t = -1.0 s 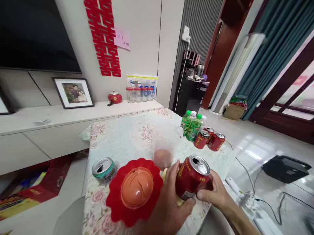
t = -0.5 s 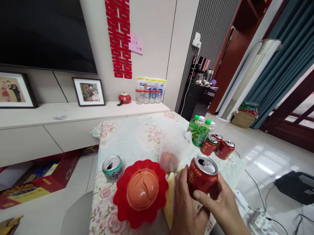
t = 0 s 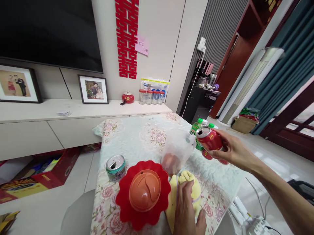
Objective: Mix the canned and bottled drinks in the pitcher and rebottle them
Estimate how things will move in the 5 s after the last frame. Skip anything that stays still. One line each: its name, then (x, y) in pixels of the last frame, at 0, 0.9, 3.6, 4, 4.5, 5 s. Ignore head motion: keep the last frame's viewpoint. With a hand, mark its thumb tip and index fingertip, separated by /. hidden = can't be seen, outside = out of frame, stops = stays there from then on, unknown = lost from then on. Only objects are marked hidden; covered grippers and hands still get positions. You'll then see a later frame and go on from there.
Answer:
red drink can: (210, 139) (199, 135) (186, 132) (183, 136) (204, 142) (166, 185)
right hand: (208, 148)/(206, 131) (206, 141)/(194, 130) (185, 134)/(177, 133) (188, 132)/(177, 132) (201, 155)/(198, 134) (194, 205)/(185, 173)

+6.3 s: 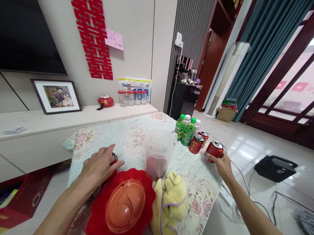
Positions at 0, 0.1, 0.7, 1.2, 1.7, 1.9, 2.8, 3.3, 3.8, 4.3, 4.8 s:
red drink can: (113, 163) (113, 162) (106, 170) stops
red drink can: (214, 151) (213, 153) (189, 137) (176, 133) (175, 132) (175, 131) (169, 132) (166, 132) (161, 131) (166, 135) (175, 128)
left hand: (119, 158)/(114, 147) (120, 158)/(114, 147) (161, 202)/(166, 186) (162, 205)/(171, 198) (162, 206)/(170, 198) (162, 205)/(169, 198) (163, 206)/(170, 200) (164, 207)/(171, 200) (164, 208)/(171, 202) (164, 209)/(172, 200) (154, 203)/(158, 183)
right hand: (209, 150)/(212, 149) (207, 154)/(212, 150) (191, 146)/(184, 129) (187, 139)/(174, 129) (187, 134)/(172, 126) (188, 132)/(171, 125) (178, 130)/(163, 127) (176, 127)/(163, 128) (165, 130)/(158, 131) (177, 133)/(162, 128) (176, 138)/(171, 125)

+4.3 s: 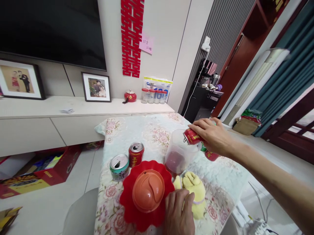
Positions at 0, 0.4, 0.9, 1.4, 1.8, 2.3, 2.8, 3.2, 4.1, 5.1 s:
red drink can: (194, 135) (205, 131) (192, 194) (136, 134) (150, 136) (148, 148) (152, 148) (149, 149) stops
red drink can with dark rim: (211, 155) (211, 155) (211, 155) (211, 155) (215, 151) (216, 151) (216, 155) (219, 137) (201, 132) (200, 132)
left hand: (187, 202)/(194, 196) (179, 194)/(184, 177) (198, 214)/(180, 153) (142, 131)/(123, 105) (154, 133)/(147, 119) (151, 144)/(150, 135) (154, 142)/(153, 134) (192, 197)/(202, 192) (191, 202)/(202, 203) (200, 208)/(201, 203)
right hand: (205, 136)/(189, 129) (205, 140)/(199, 127) (214, 230)/(184, 179) (217, 165)/(217, 164) (214, 152)/(216, 153) (207, 151)/(213, 154) (207, 156)/(213, 157) (211, 144)/(218, 131) (208, 132)/(203, 123) (208, 130)/(202, 123)

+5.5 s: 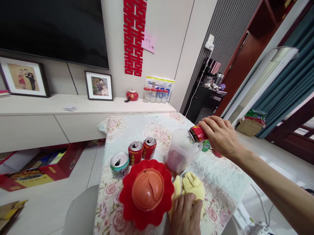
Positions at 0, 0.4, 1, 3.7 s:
red drink can with dark rim: (199, 133) (196, 134) (195, 137) (119, 146)
red drink can: (217, 153) hidden hidden (226, 152)
left hand: (198, 208)/(201, 204) (198, 208)/(200, 205) (196, 206)/(200, 204) (125, 143)/(118, 136)
right hand: (207, 129)/(200, 123) (206, 130)/(197, 124) (205, 132)/(194, 127) (217, 151)/(223, 152)

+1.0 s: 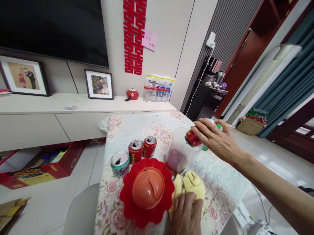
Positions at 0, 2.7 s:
red drink can with dark rim: (195, 136) (119, 145)
left hand: (196, 205)/(200, 203) (125, 142)/(118, 135)
right hand: (206, 131)/(194, 126) (217, 150)/(223, 152)

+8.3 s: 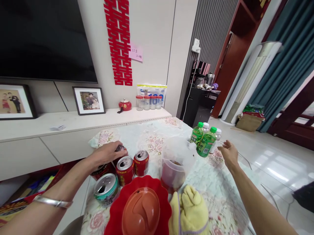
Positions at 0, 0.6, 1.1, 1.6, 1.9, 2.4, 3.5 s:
green tea bottle: (206, 143) (208, 142) (209, 146) (220, 200) (227, 228) (220, 228) (229, 199)
green bottle cap: (213, 129) (213, 129) (216, 134) (232, 170) (232, 194) (210, 182) (187, 192)
left hand: (126, 151)/(122, 152) (114, 140)/(112, 149) (113, 144)/(112, 134) (213, 183)/(219, 161) (249, 203)/(250, 180) (253, 212)/(219, 167) (202, 201)/(199, 196)
right hand: (218, 141)/(221, 139) (202, 138)/(209, 140) (205, 141)/(211, 143) (226, 207)/(218, 181) outside/(210, 185) outside/(201, 188) (218, 195)/(210, 165)

